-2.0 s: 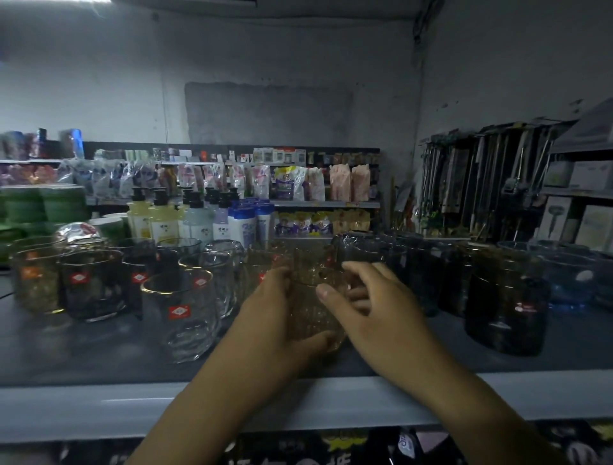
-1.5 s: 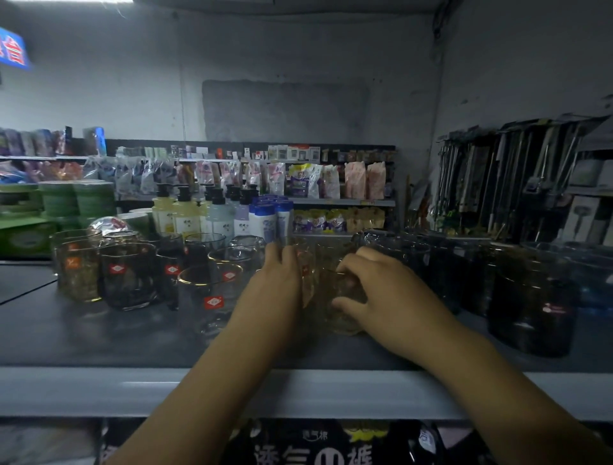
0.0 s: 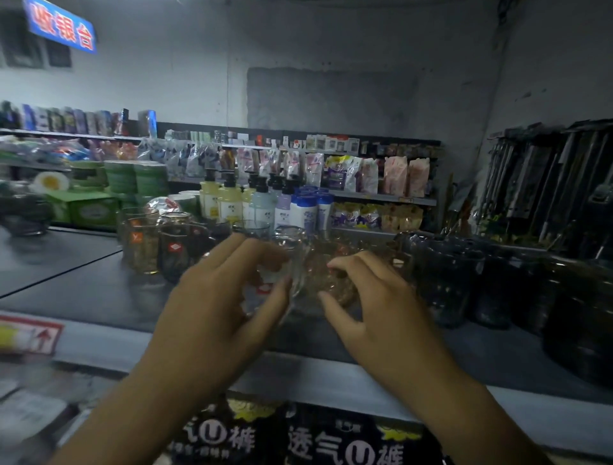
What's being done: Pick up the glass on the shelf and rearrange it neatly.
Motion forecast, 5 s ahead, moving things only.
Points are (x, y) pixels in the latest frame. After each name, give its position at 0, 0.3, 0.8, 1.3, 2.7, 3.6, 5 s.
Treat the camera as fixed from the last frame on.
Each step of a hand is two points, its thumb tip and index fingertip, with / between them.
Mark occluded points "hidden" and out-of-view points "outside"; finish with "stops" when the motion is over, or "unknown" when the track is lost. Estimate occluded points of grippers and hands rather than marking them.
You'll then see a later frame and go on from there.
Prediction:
smoky gray glass mug with handle: (26, 215) (26, 215) (26, 215) (22, 214) outside (88, 272) (80, 258)
amber glass with orange sticker: hidden hidden outside outside outside (50, 230) (5, 222)
left hand: (289, 280)/(291, 267) (56, 268)/(55, 244) outside outside outside (79, 242)/(92, 220) (19, 260)/(72, 205)
right hand: (321, 292)/(326, 266) (114, 274)/(135, 242) outside (3, 206)/(38, 184) outside (102, 248)/(71, 266) (121, 239)/(105, 257)

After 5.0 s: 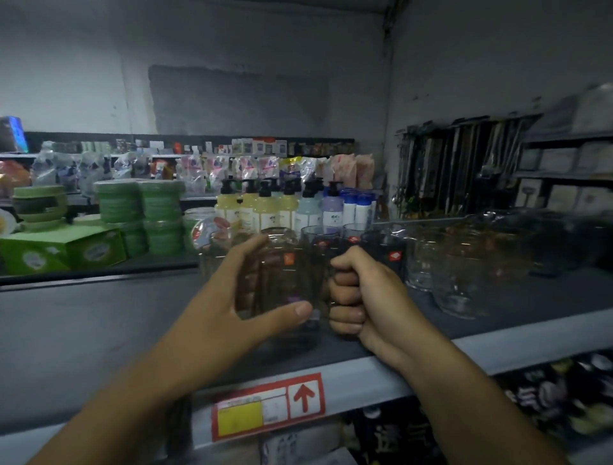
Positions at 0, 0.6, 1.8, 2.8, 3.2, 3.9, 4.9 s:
smoky gray glass mug with handle: (287, 295) outside outside outside outside outside outside
left hand: (307, 307)/(281, 233) outside outside outside outside outside outside
right hand: (332, 262)/(363, 281) outside outside outside outside outside outside

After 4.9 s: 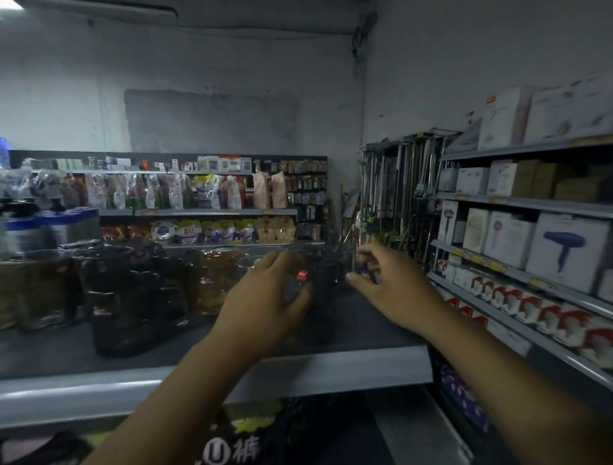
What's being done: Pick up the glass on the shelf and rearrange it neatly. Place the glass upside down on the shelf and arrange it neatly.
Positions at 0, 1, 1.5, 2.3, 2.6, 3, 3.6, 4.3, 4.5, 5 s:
left hand: (310, 285)/(306, 261) outside outside outside outside outside outside outside outside outside
right hand: (346, 275)/(354, 251) outside outside outside outside outside outside outside outside outside

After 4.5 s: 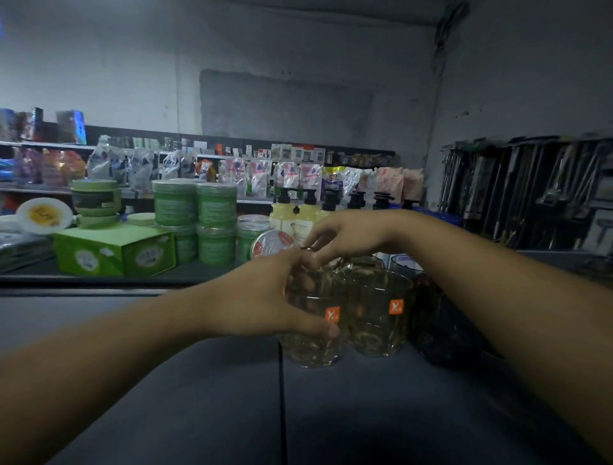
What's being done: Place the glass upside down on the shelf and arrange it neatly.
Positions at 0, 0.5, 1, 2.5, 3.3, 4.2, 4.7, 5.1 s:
amber glass with orange sticker: (313, 321) (271, 288) (287, 234) (310, 324) stops
amber glass with orange sticker: (379, 312) (379, 312) (379, 312) (388, 299) (403, 221) (383, 319) stops
left hand: (342, 330)/(328, 264) (277, 294)/(271, 265) (287, 249)/(283, 240) (378, 278)/(379, 242) (348, 220)/(351, 232) (315, 263)/(328, 259) stops
right hand: (309, 261)/(303, 249) (326, 250)/(309, 248) (293, 235)/(297, 202) (382, 281)/(387, 285) (411, 240)/(398, 192) (379, 328)/(351, 269) (359, 255)/(353, 258) (356, 258)/(363, 275)

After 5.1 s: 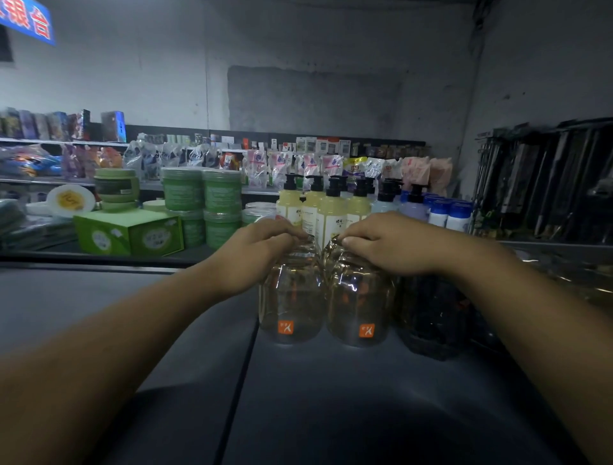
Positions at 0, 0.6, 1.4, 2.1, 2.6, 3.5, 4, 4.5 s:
dark gray glass with red sticker: (410, 259) (410, 259) (410, 257) (428, 217) (409, 258) stops
dark gray glass with red sticker: hidden (467, 261) (467, 261) (467, 261) (467, 261) (467, 261) (470, 254) (483, 199)
left hand: (294, 237)/(311, 237) (348, 221)/(356, 213) (421, 226)/(412, 237) (372, 228)/(366, 229) (371, 238)/(353, 237) (452, 241)/(474, 218) (470, 268)/(479, 238) (485, 215)/(439, 204)
right hand: (342, 238)/(351, 257) (457, 234)/(431, 228) (456, 223)/(444, 211) (408, 211)/(418, 196) (397, 271)/(396, 246) (503, 245)/(482, 235) (509, 224)/(481, 217) (485, 171)/(465, 186)

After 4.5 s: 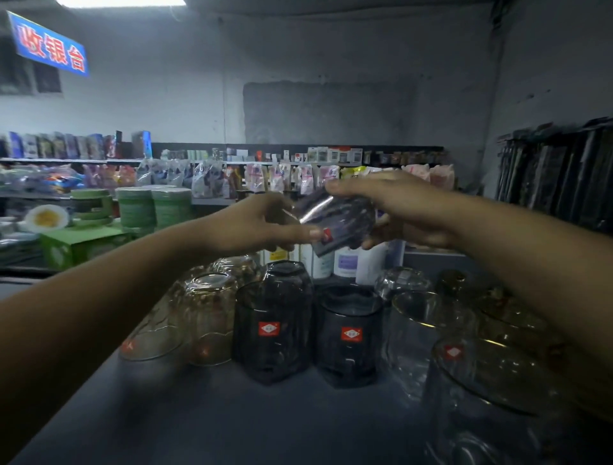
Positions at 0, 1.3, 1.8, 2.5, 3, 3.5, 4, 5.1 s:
dark gray glass with red sticker: (335, 221) (348, 282) (342, 280) (342, 280) (342, 280) (342, 280) hidden hidden
dark gray glass with red sticker: (273, 331) (273, 331) (272, 337) (269, 299) (274, 344) (268, 346) stops
dark gray glass with red sticker: (349, 336) (349, 336) (349, 336) (349, 336) (349, 336) (347, 341) (330, 296) (352, 312)
left hand: (322, 238)/(308, 224) (282, 243)/(283, 245) (271, 335)/(241, 341) (181, 284)/(182, 296) (225, 334)/(244, 283) (252, 339)/(271, 292) (300, 386)/(320, 225) (293, 268)/(296, 251)
right hand: (326, 193)/(333, 206) (312, 272)/(339, 269) (310, 243)/(287, 234) (233, 323)/(266, 249) (241, 362)/(249, 284) (330, 338)/(338, 318) (317, 299)/(313, 269) (332, 325)/(330, 252)

